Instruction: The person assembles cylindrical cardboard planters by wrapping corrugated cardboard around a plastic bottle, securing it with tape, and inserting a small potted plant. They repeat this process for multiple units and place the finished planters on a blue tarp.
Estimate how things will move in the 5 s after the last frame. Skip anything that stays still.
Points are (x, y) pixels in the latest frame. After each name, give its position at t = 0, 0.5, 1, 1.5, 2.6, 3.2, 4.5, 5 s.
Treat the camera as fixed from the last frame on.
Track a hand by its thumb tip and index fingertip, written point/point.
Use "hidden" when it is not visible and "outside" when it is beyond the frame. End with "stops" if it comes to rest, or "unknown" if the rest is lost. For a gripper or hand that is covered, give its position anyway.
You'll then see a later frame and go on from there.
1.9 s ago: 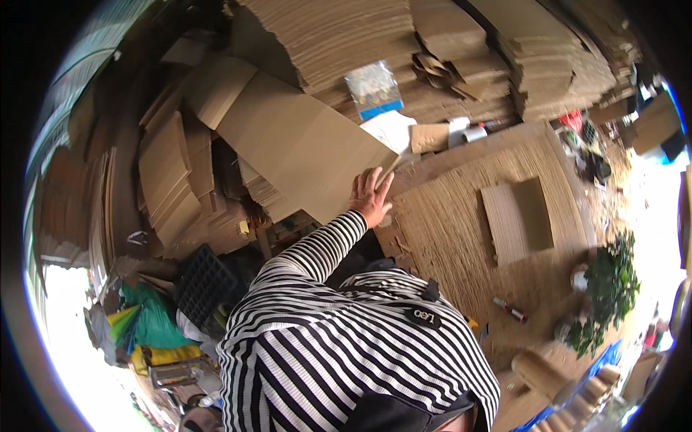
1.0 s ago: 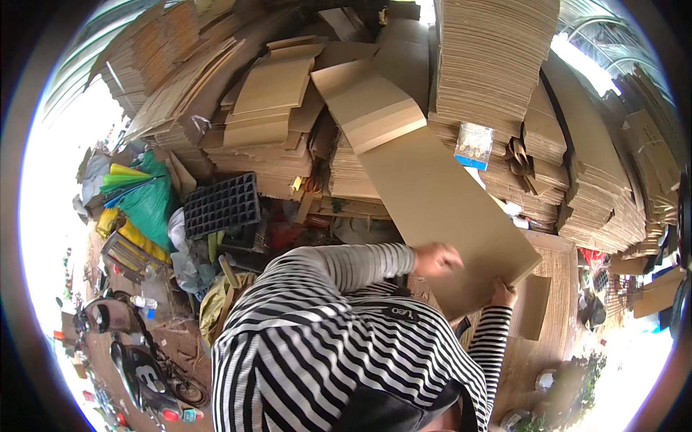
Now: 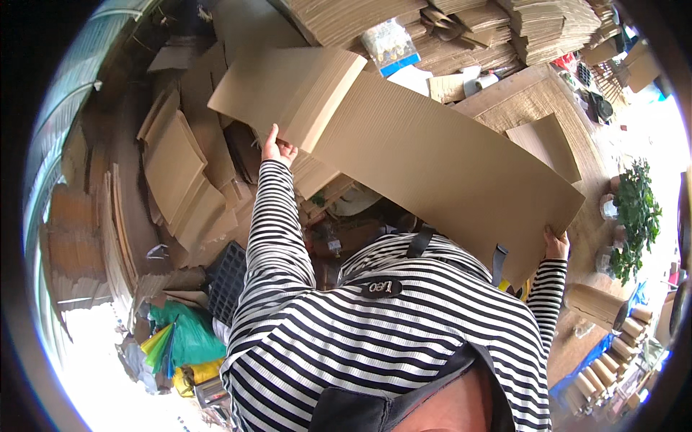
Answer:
long corrugated cardboard strip: (400, 148) (525, 194) (571, 152) (559, 156) (508, 163) (518, 141) stops
short corrugated cardboard sheet: (546, 146) (546, 146) (546, 146) (546, 146) (488, 89) (504, 180) (497, 170) (492, 177)
left hand: (275, 128)/(279, 133) (447, 204)/(447, 191) (581, 48)/(579, 38) (495, 155)/(493, 158) (421, 102)/(417, 100) (459, 187)/(454, 189) (451, 190)/(453, 174) (446, 188)/(456, 177)
right hand: (546, 228)/(549, 218) (575, 304)/(582, 294) (590, 261)/(588, 257) (601, 221)/(598, 216) (448, 218)/(435, 224) (491, 233)/(492, 212) (487, 217)/(482, 203) (496, 233)/(495, 235)

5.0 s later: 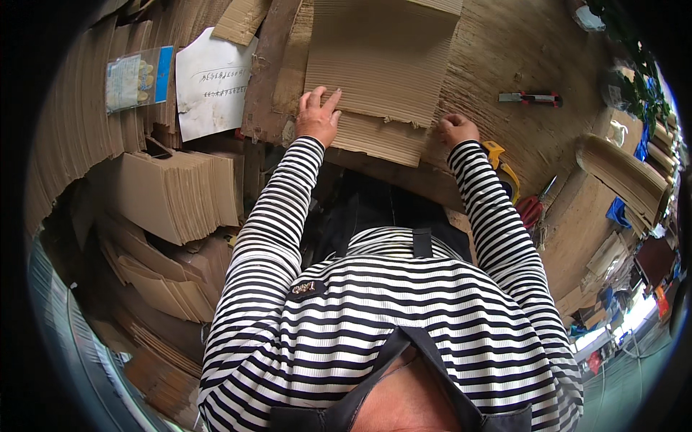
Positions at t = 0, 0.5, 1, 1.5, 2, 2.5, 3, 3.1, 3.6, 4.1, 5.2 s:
leafy plant in plastic-wrapped pot: (638, 95) (638, 95) (638, 95) (638, 95) (638, 95) (638, 95) (624, 98) (631, 108) (626, 78) (488, 62) (394, 94)
left hand: (337, 114)/(339, 93) (339, 115)/(337, 93) (335, 111)/(339, 93) (335, 111)/(340, 92) (339, 108)/(342, 80) (326, 102)/(347, 56) (324, 113)/(340, 61) (331, 108)/(350, 59) (328, 103)/(350, 60) (339, 103)/(362, 55) (406, 17)/(417, 14)
right hand: (441, 119)/(442, 118) (428, 122)/(430, 130) (425, 132)/(434, 127) (427, 137)/(429, 124) (486, 175)/(500, 154) (524, 164)/(534, 150) (607, 115)/(605, 108) (613, 118)/(613, 117) (606, 89)/(603, 88) (502, 110)/(501, 98) (408, 109)/(459, 83)

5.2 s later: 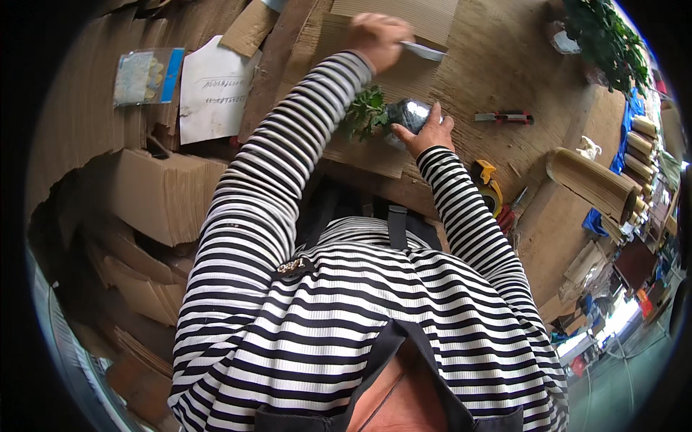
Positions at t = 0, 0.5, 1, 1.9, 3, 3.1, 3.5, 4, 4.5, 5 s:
long corrugated cardboard strip: (416, 16) (416, 16) (416, 16) (410, 8) (395, 19) (394, 21) (391, 20) (392, 26) (389, 25) (394, 19)
short corrugated cardboard sheet: (395, 81) (395, 81) (395, 81) (395, 81) (381, 80) (381, 80) (382, 70) (381, 57) (361, 44) hidden
leafy plant in plastic-wrapped pot: (389, 114) (361, 109) (379, 107) (378, 110) (420, 137) (422, 132) (419, 97) (417, 44) (426, 15) outside
small white plastic packet: (424, 50) (473, 73) stops
left hand: (401, 46)/(411, 44) (382, 178)/(382, 170) (392, 153)/(390, 129) (388, 178)/(386, 179) (384, 153)/(385, 152) (386, 152)/(388, 151) (404, 115)/(396, 103) (413, 112)/(420, 87) (423, 79)/(414, 75) (413, 115)/(430, 70)
right hand: (395, 128)/(442, 106) (399, 120)/(434, 95) (412, 110)/(440, 87) (415, 114)/(442, 90) (407, 177)/(418, 121) (407, 167)/(417, 119) (408, 148)/(419, 104) (420, 111)/(429, 87) (421, 125)/(435, 80) (422, 121)/(437, 75)

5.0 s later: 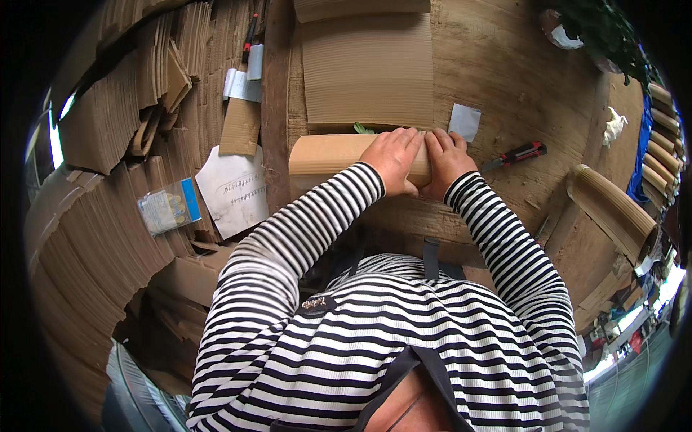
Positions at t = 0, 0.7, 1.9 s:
long corrugated cardboard strip: (367, 84) (366, 80) (368, 53)
leafy plant in plastic-wrapped pot: (365, 130) hidden (434, 110)
left hand: (414, 189)/(420, 134) (415, 167)/(414, 127) (400, 129)/(411, 90)
right hand: (425, 190)/(430, 135) (433, 180)/(425, 120) (412, 138)/(446, 88)

